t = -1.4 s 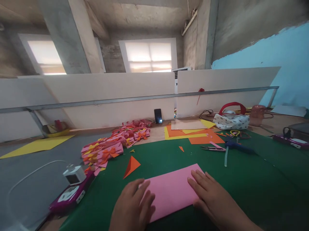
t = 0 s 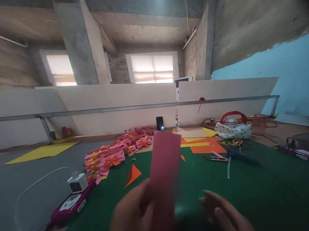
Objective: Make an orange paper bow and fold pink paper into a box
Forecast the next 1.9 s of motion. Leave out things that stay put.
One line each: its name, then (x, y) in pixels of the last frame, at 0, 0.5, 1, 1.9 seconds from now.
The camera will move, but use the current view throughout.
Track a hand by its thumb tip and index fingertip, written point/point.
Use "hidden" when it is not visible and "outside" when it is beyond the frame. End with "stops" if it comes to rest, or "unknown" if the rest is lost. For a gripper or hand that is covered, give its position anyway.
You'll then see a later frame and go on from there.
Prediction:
pink paper sheet: (178, 203) (180, 194) (185, 193) (167, 185)

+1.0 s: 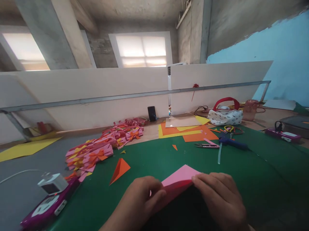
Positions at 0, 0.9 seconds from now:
pink paper sheet: (174, 186) (155, 179)
left hand: (163, 192)/(162, 203) (152, 183)/(154, 173)
right hand: (203, 187)/(195, 181) (182, 187)/(181, 196)

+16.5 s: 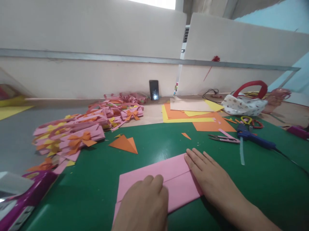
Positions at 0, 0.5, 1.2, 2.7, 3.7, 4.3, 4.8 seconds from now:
pink paper sheet: (159, 185) (165, 186) (168, 184) (165, 197) (156, 198) (162, 175) (165, 142)
left hand: (156, 200)/(162, 202) (173, 183)/(171, 164) (154, 199)/(162, 176) (117, 222)/(131, 195) (121, 218)/(118, 188) (138, 188)/(138, 194) (168, 145)/(169, 141)
right hand: (200, 169)/(184, 157) (199, 171)/(184, 158) (174, 218)/(161, 200) outside/(171, 216) (196, 174)/(186, 171) (198, 158)/(195, 164) (171, 142)/(166, 145)

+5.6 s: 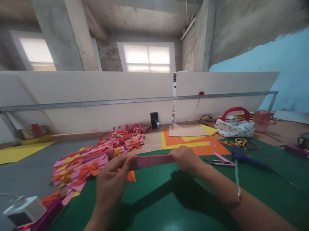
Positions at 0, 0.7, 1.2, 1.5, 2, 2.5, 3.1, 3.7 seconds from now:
pink paper sheet: (152, 161) (168, 165) (162, 161) (168, 168) (166, 173) (142, 185) (136, 176) (132, 164)
left hand: (138, 157)/(138, 158) (159, 183)/(159, 181) (166, 171)/(165, 175) (170, 181)/(167, 187) (164, 166)/(169, 178) (139, 158)/(144, 152) (125, 161)/(132, 157) (131, 156)/(126, 154)
right hand: (175, 159)/(171, 161) (187, 135)/(186, 138) (161, 164)/(162, 161) (184, 133)/(189, 141) (164, 152)/(171, 162) (149, 196)/(156, 206) (151, 201)/(153, 194) (160, 170)/(159, 175)

